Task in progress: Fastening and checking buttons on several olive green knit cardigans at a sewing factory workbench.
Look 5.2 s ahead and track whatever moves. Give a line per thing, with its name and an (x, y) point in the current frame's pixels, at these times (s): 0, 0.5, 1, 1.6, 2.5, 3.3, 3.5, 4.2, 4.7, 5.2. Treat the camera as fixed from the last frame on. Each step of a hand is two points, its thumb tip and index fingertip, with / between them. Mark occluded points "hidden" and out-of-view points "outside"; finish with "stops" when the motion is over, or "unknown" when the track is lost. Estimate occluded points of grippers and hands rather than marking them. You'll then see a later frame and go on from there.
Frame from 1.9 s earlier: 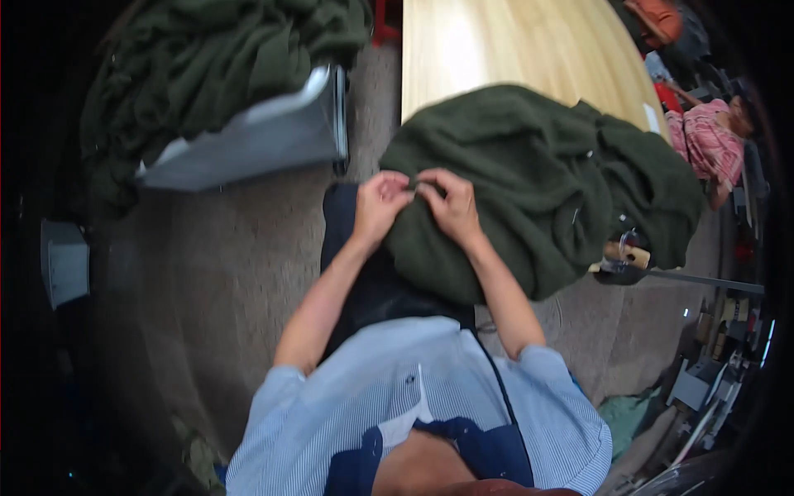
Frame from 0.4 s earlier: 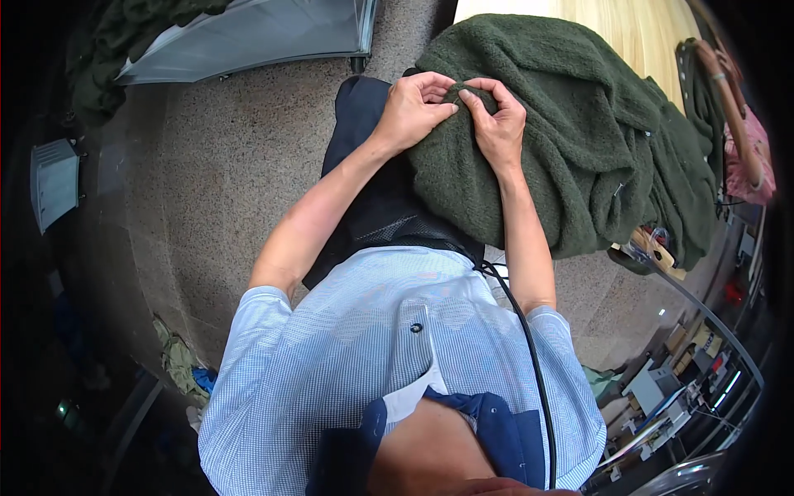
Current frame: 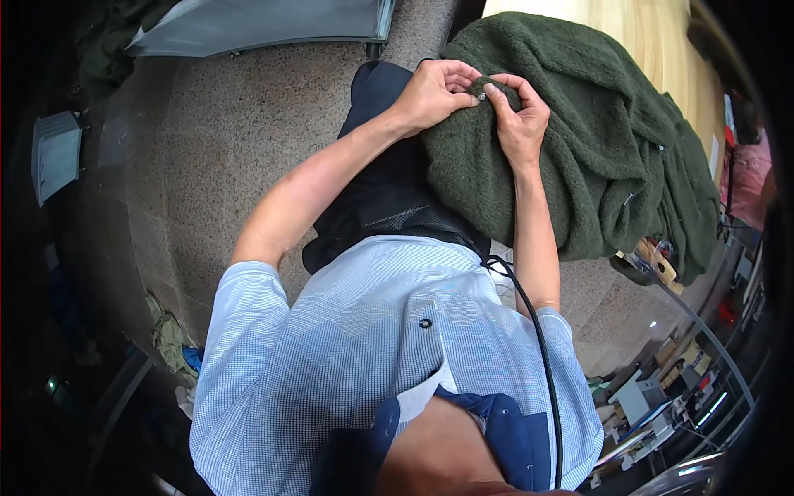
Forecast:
olive green knit cardigan: (561, 134) (560, 134) (565, 136) (566, 133) (584, 130) (575, 123) (582, 119) (577, 125) (578, 130) (583, 125)
left hand: (479, 100)/(480, 79) (475, 98)/(472, 82) (471, 89)/(473, 77) (475, 91)/(464, 80) (480, 93)/(476, 85) (469, 96)/(470, 85) (476, 94)/(466, 89) (458, 94)/(459, 86) (474, 115)/(488, 95) (484, 130)/(498, 119)
right hand: (487, 85)/(491, 78) (483, 86)/(487, 76) (480, 89)/(486, 75) (481, 91)/(487, 79) (490, 91)/(495, 80) (483, 94)/(487, 81) (491, 90)/(491, 78) (467, 91)/(483, 83) (502, 143)/(506, 130) (506, 112)/(509, 101)

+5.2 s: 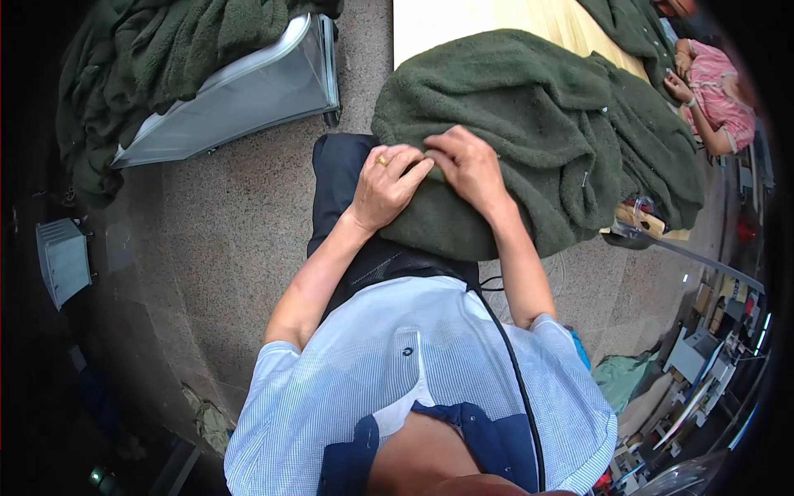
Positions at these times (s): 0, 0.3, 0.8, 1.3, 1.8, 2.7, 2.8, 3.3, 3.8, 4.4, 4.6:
left hand: (420, 176)/(427, 162) (415, 188)/(425, 175) (426, 171)/(429, 165) (427, 168)/(433, 158) (428, 167)/(431, 162) (428, 163)/(424, 155) stops
right hand: (435, 152)/(434, 141) (433, 172)/(430, 165) (435, 157)/(436, 152) (439, 156)/(433, 150) (439, 159)/(435, 155) (437, 158)/(433, 153) (437, 160)/(433, 154) (435, 162)/(432, 153) (441, 159)/(437, 154) stops

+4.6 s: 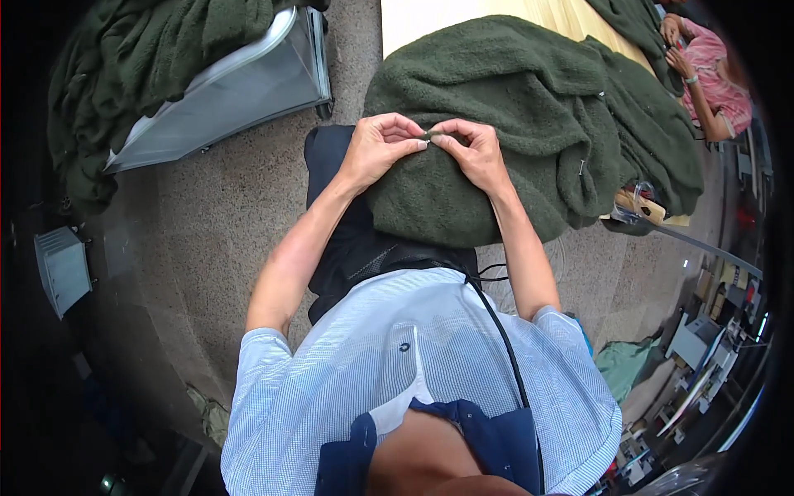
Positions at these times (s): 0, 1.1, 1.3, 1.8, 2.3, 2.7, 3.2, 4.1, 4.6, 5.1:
left hand: (422, 145)/(420, 133) (421, 134)/(420, 124) (418, 138)/(420, 127) (413, 135)/(418, 122) (411, 130)/(418, 121) (419, 131)/(424, 121) (420, 138)/(425, 132) stops
right hand: (434, 138)/(431, 134) (434, 142)/(430, 130) (432, 139)/(428, 128) (429, 134)/(423, 127) (427, 132)/(423, 122) (433, 124)/(431, 114) (437, 134)/(435, 127) (435, 135)/(432, 129) stops

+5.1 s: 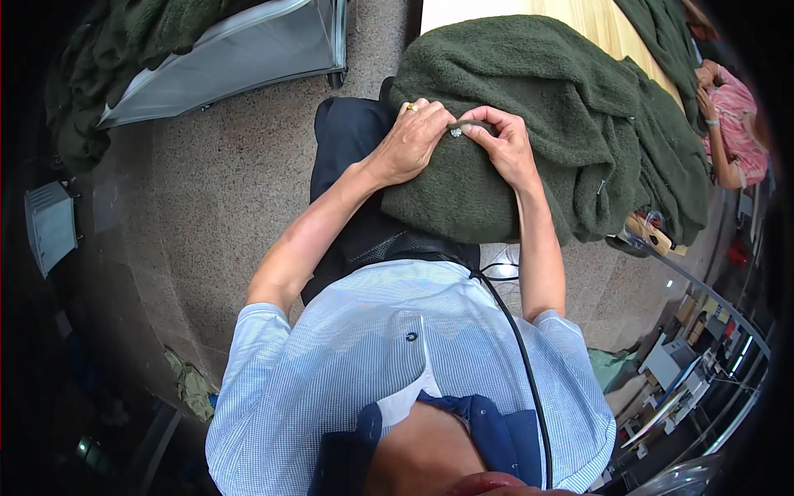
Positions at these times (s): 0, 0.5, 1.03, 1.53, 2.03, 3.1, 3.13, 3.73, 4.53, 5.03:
left hand: (443, 129)/(449, 125) (446, 124)/(443, 122) (440, 126)/(439, 122) (451, 140)/(473, 125) (466, 153)/(476, 141) (468, 148)/(471, 141) (468, 149)/(471, 142) (473, 134)/(475, 127) (474, 145)/(468, 137) (476, 138)/(474, 138)
right hand: (463, 128)/(460, 124) (455, 127)/(457, 121) (447, 136)/(454, 123) (491, 163)/(499, 151) (482, 130)/(481, 120) (487, 134)/(487, 125) (485, 136)/(485, 127) (478, 145)/(485, 135) (492, 142)/(488, 149) (506, 140)/(498, 154)

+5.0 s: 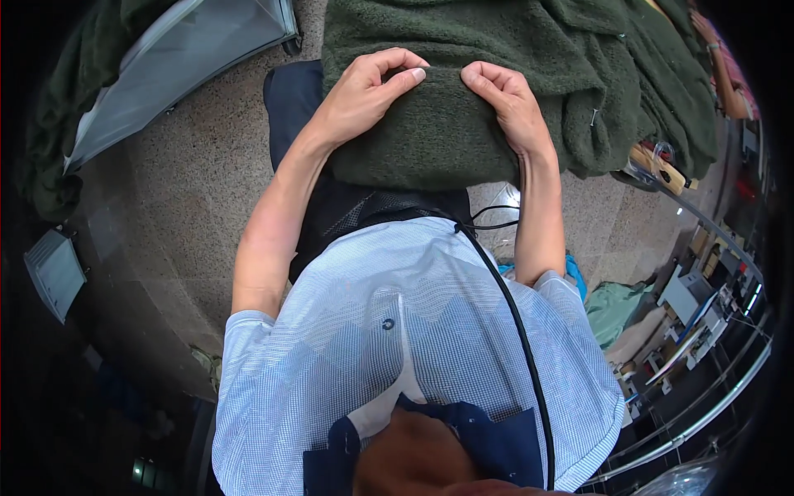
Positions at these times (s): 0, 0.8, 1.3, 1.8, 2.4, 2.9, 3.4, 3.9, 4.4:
left hand: (424, 74)/(425, 75) (418, 82)/(419, 81) (420, 73)/(423, 74) (431, 93)/(428, 79) (434, 86)/(427, 73) (417, 69)/(429, 71) (435, 80)/(444, 78) (431, 77)/(439, 76) (429, 101)/(424, 85)
right hand: (463, 71)/(457, 88) (477, 90)/(472, 86) (443, 102)/(437, 87) (441, 100)/(436, 94) (444, 93)/(439, 91) (464, 90)/(450, 83) (452, 102)/(447, 88) (443, 101)/(440, 90) (442, 110)/(442, 104)

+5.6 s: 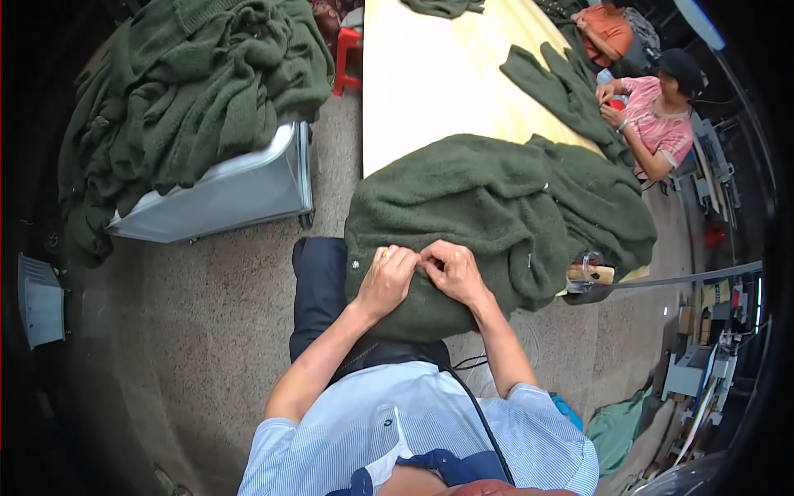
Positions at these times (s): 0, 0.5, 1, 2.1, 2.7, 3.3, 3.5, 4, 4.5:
olive green knit cardigan: (457, 223) (461, 218) (463, 219) (459, 214) (465, 210) (474, 216) stops

